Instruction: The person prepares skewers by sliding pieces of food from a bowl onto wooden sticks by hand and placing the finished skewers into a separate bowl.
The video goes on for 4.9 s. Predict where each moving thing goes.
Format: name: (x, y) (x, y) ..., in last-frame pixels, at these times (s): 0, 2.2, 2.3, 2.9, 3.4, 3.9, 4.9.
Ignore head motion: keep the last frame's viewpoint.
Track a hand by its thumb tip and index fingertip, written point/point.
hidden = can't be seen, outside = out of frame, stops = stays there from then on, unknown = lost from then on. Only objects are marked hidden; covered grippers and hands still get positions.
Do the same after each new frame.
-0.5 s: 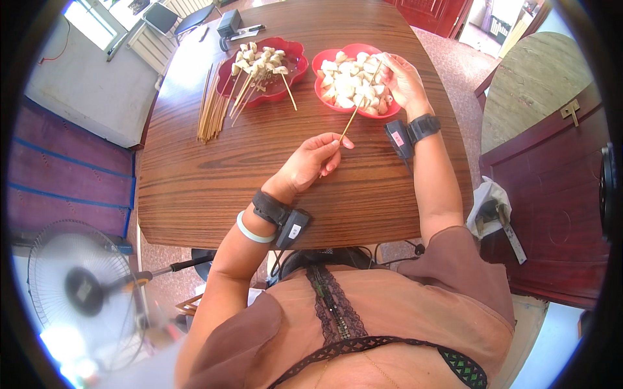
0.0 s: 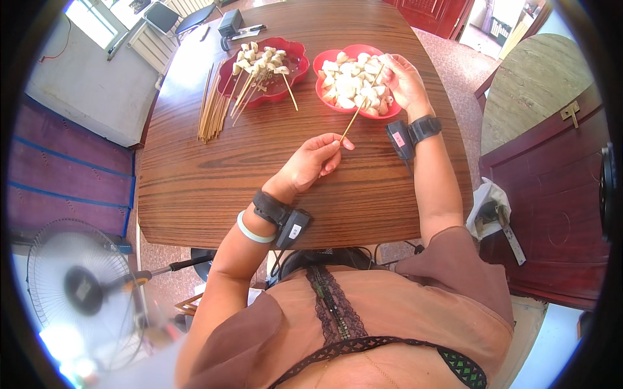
white food chunk: (385, 70) (372, 81) (372, 82) (368, 82) (370, 81) (372, 80) (375, 81)
right hand: (389, 56)/(385, 58) (371, 74)/(362, 72) (370, 75)/(362, 73) (372, 67)/(363, 63) (382, 57)/(370, 56) (384, 58)/(380, 59) (383, 75)/(382, 67)

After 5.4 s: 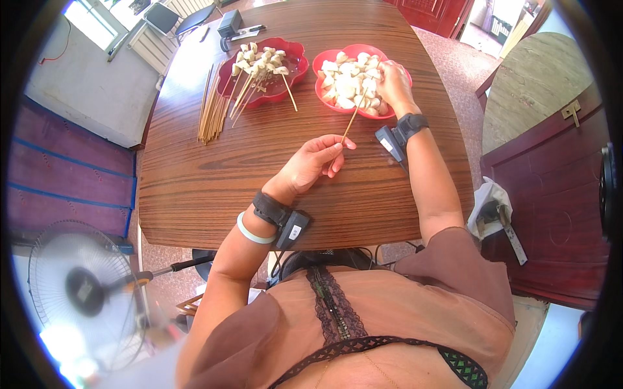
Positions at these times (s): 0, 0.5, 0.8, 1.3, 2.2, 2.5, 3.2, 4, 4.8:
right hand: (378, 76)/(375, 68) (383, 59)/(383, 55) (386, 56)/(385, 53) (393, 52)/(389, 50) (394, 53)/(384, 51) (395, 53)/(385, 53) (390, 54)/(380, 56) (385, 56)/(372, 57) (389, 52)/(368, 54)

